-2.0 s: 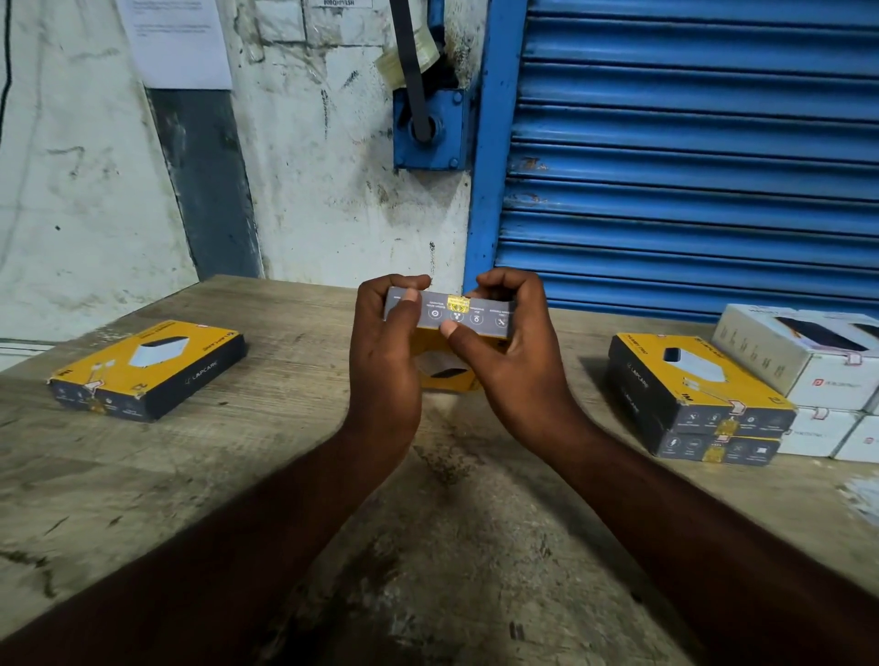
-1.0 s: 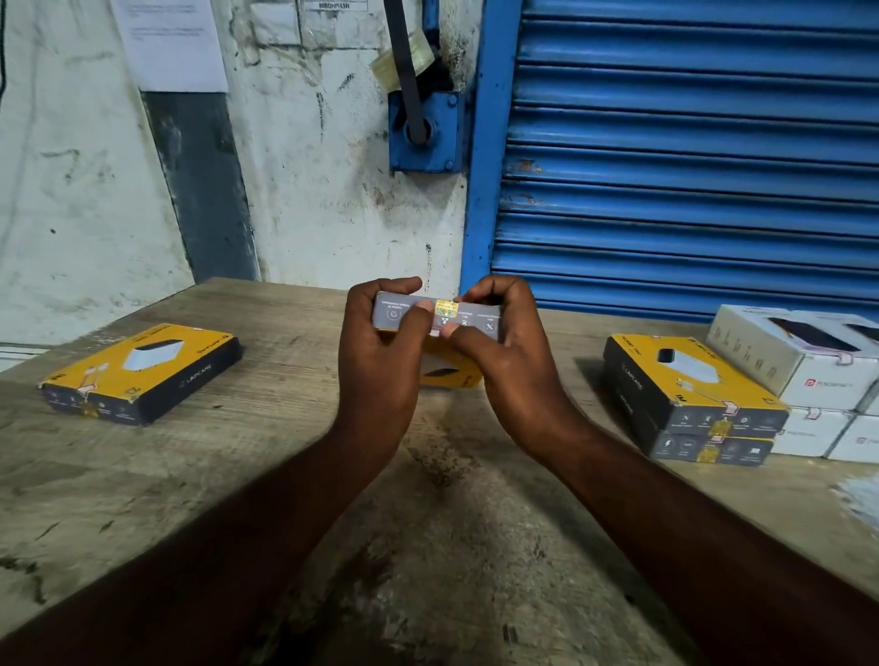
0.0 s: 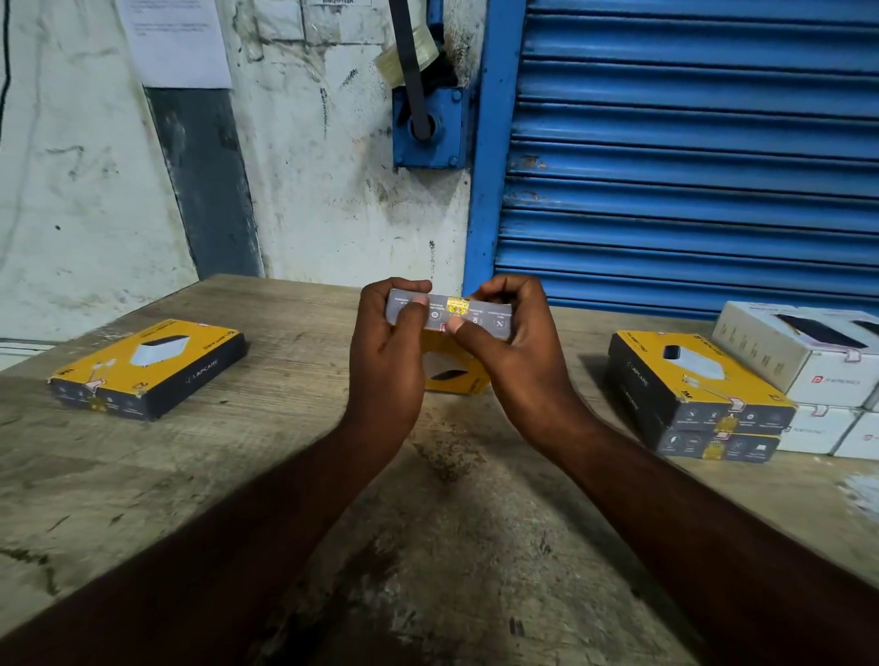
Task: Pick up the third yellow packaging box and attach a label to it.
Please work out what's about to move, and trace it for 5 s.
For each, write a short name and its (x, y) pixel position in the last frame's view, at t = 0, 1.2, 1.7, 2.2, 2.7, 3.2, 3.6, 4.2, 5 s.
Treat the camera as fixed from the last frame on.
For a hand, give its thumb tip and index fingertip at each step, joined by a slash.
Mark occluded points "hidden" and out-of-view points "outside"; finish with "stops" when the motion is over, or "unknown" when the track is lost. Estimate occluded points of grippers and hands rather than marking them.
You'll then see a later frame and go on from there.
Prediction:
yellow charger box: (449, 338) (462, 350) (447, 342) (440, 324) (478, 320) (457, 292) (460, 298) (453, 320) (458, 328)
small red and white label: hidden (458, 419) (466, 415) (482, 386) (497, 343) (513, 300) (525, 267) (486, 263) (460, 272)
left hand: (417, 303)/(420, 287) (441, 315)/(420, 264) (420, 283)/(394, 257) (404, 295)/(405, 289) (459, 340)/(452, 323) (437, 319)/(435, 313) (439, 330)/(392, 286) (444, 331)/(414, 275) (447, 300)/(424, 256)
right hand: (452, 321)/(479, 292) (484, 288)/(509, 263) (459, 320)/(492, 278) (457, 342)/(483, 306) (493, 304)/(511, 299) (493, 309)/(503, 307) (504, 305)/(512, 293) (492, 306)/(506, 272) (486, 290)/(475, 261)

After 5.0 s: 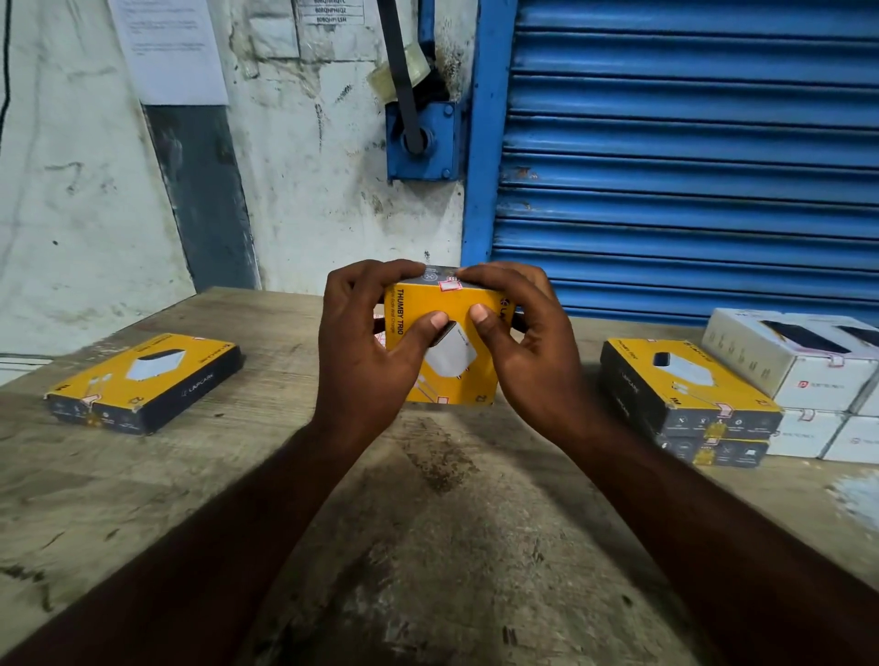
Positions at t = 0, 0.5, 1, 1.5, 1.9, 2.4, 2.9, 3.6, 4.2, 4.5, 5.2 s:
yellow charger box: (449, 339) (445, 343) (449, 344) (445, 343) (458, 351) (456, 354) (453, 353) (449, 361) (439, 363) (445, 365) (446, 366)
small red and white label: (450, 284) (453, 290) (458, 296) (463, 301) (472, 299) (471, 297) (464, 295) (466, 301) (476, 299) (466, 318) (469, 309)
left hand: (438, 312)/(415, 270) (439, 315)/(414, 276) (447, 321)/(422, 278) (449, 326)/(426, 284) (460, 328)/(439, 284) (459, 329)/(437, 286) (446, 322)/(426, 284) (441, 317)/(429, 289) (413, 303)/(416, 284) (423, 310)/(426, 290) (427, 311)/(430, 290)
right hand: (476, 302)/(464, 274) (474, 314)/(464, 281) (465, 297)/(470, 282) (472, 294)/(468, 290) (485, 293)/(479, 291) (486, 297)/(482, 293) (476, 297)/(491, 267) (472, 306)/(470, 299) (488, 288)/(469, 302) (474, 296)/(464, 310) (464, 313)/(464, 300)

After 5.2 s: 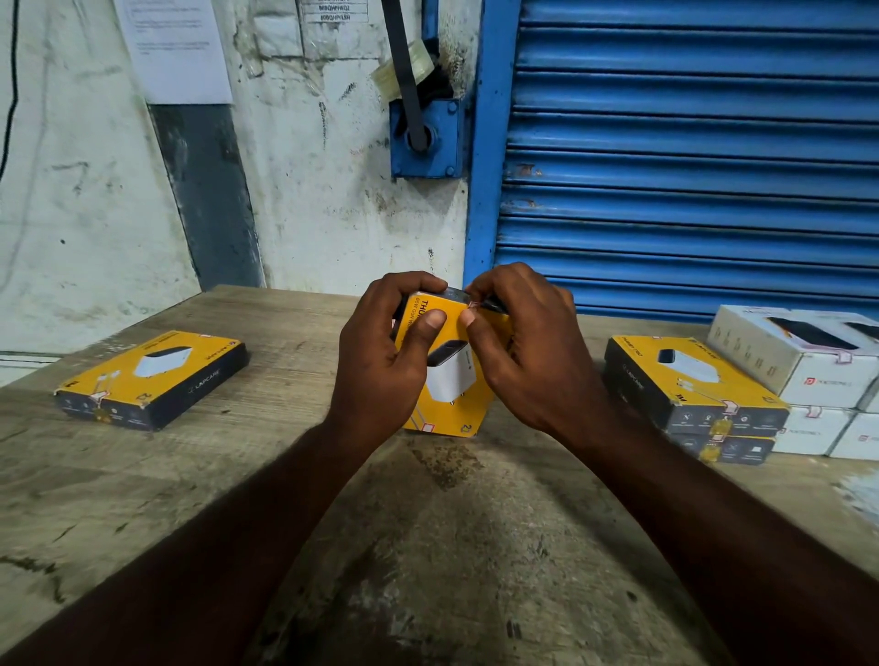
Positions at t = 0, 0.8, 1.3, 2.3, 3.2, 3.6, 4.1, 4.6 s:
yellow charger box: (450, 363) (451, 362) (456, 365) (457, 374) (457, 374) (458, 372) (456, 356) (461, 337)
small red and white label: (474, 305) (474, 303) (473, 302) (457, 311) (458, 311) (460, 312) (462, 303) (473, 314)
left hand: (432, 307)/(435, 287) (430, 309)/(436, 291) (429, 309)/(432, 289) (449, 316)/(422, 281) (452, 311)/(416, 272) (430, 322)/(420, 277) (441, 315)/(413, 258) (448, 336)/(435, 268)
right hand: (469, 309)/(469, 296) (464, 310)/(473, 301) (464, 307)/(489, 259) (479, 322)/(475, 293) (473, 319)/(474, 293) (464, 316)/(477, 289) (458, 304)/(472, 277) (468, 317)/(485, 283)

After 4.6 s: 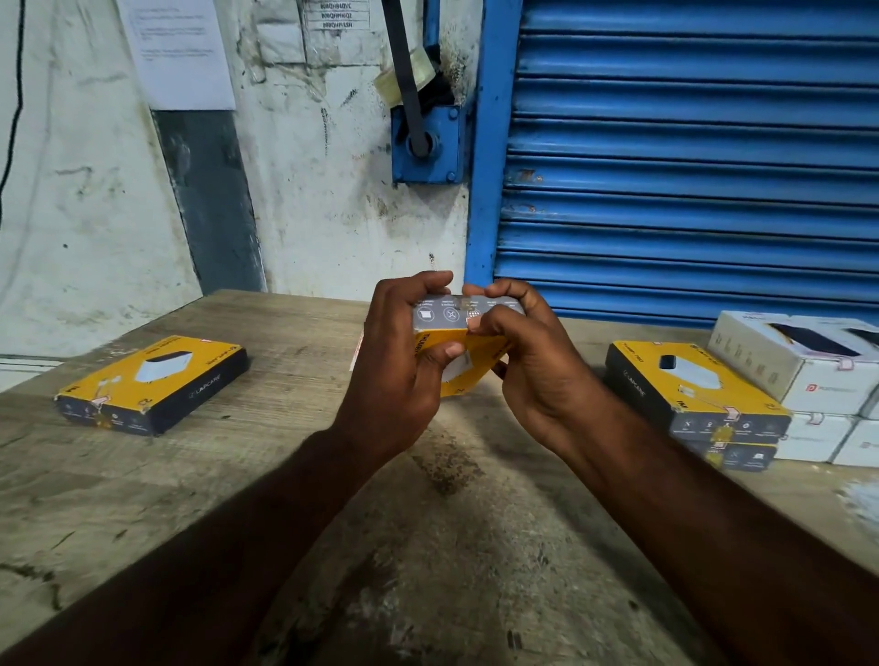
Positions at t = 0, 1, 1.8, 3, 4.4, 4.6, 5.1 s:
yellow charger box: (461, 343) (453, 359) (447, 346) (447, 346) (472, 331) (479, 330) (472, 342)
small red and white label: (474, 320) (445, 324) (443, 323) (443, 328) (475, 263) (484, 266) (469, 285)
left hand: (449, 342)/(436, 275) (438, 331)/(402, 272) (415, 320)/(412, 284) (415, 327)/(416, 288) (437, 340)/(423, 304) (448, 347)/(435, 306) (438, 347)/(426, 331)
right hand: (469, 324)/(486, 290) (466, 343)/(473, 295) (455, 327)/(463, 298) (450, 320)/(468, 302) (505, 313)/(497, 306) (512, 310)/(508, 306) (509, 330)/(520, 325)

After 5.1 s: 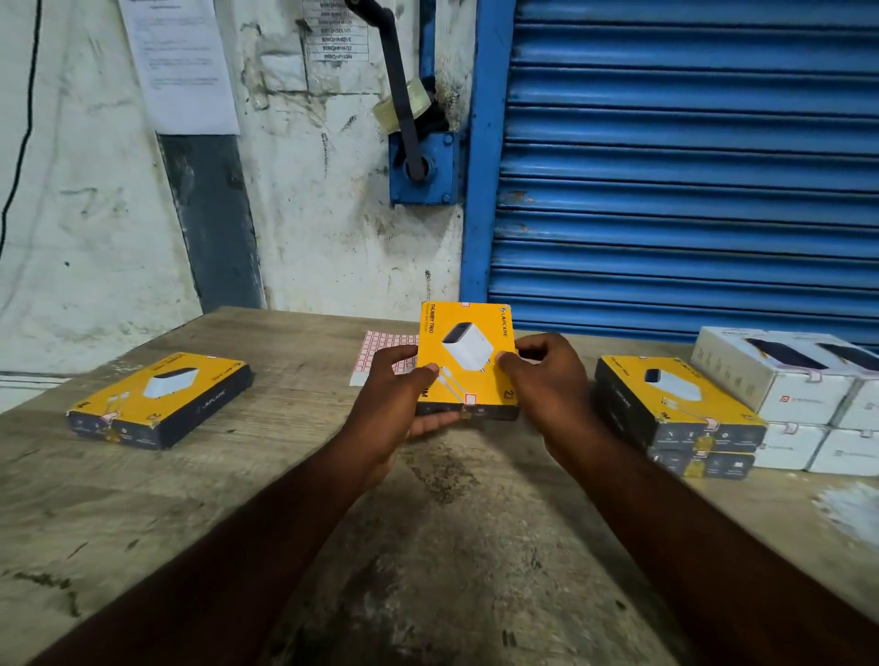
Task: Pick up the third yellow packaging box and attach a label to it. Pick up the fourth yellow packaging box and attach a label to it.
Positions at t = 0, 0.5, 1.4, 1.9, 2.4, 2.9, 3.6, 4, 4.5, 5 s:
yellow charger box: (467, 357) (510, 381) (636, 356) (650, 363) (656, 368) (661, 368) stops
left hand: (435, 363)/(424, 347) (483, 377)/(476, 386) (637, 351)/(632, 365) (655, 356)/(650, 369) (670, 365)/(664, 383) (684, 364)/(671, 394) (633, 379)/(629, 368) (467, 404)/(470, 381) (224, 415)/(221, 400) (116, 414)/(115, 395)
right hand: (502, 346)/(513, 340) (557, 365)/(562, 366) (711, 344)/(705, 347) (737, 353)/(724, 357) (752, 366)/(731, 366) (751, 361)/(727, 353) (706, 362)/(718, 362) (504, 411)/(520, 393) (256, 432)/(284, 409) (143, 451)/(188, 391)

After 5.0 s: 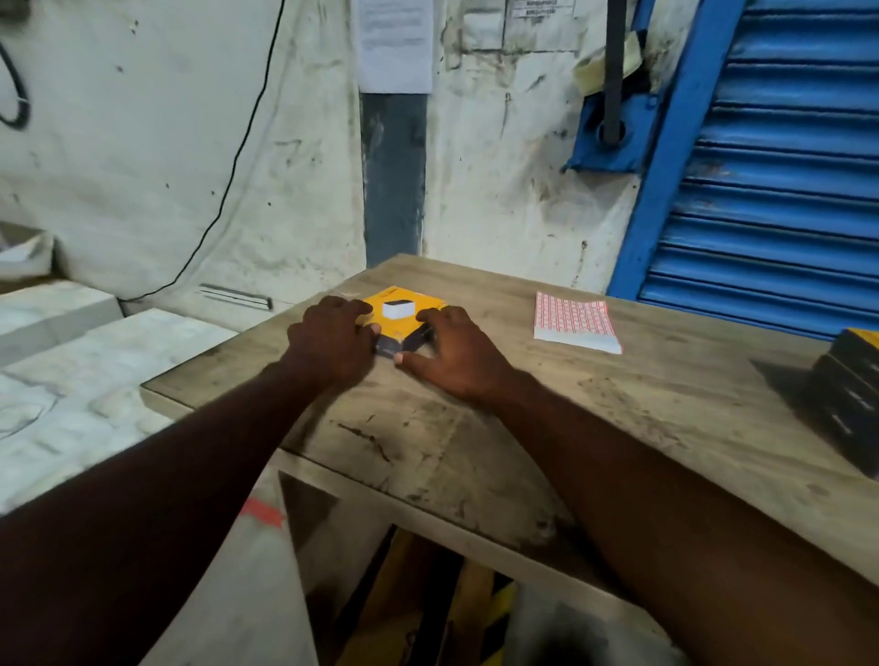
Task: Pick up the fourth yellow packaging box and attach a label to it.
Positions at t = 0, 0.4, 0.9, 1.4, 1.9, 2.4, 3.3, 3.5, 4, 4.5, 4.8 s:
yellow charger box: (393, 319) (412, 322) (487, 335) (586, 333) (621, 335) (636, 346) (642, 348) stops
left hand: (373, 326)/(367, 312) (390, 321)/(377, 312) (477, 335)/(458, 349) (594, 323)/(573, 311) (645, 309)/(615, 299) (649, 292)/(628, 256) (649, 302)/(666, 284) (646, 302)/(660, 286) (651, 300)/(657, 279) (656, 304)/(661, 280) (650, 302)/(651, 275)
right hand: (395, 358)/(418, 318) (418, 349)/(435, 322) (507, 366)/(519, 333) (619, 352)/(651, 300) (684, 310)/(701, 298) (697, 301)/(707, 281) (684, 306)/(688, 290) (682, 308)/(689, 286) (689, 297)/(687, 296) (698, 300)/(693, 300) (689, 300)/(698, 284)

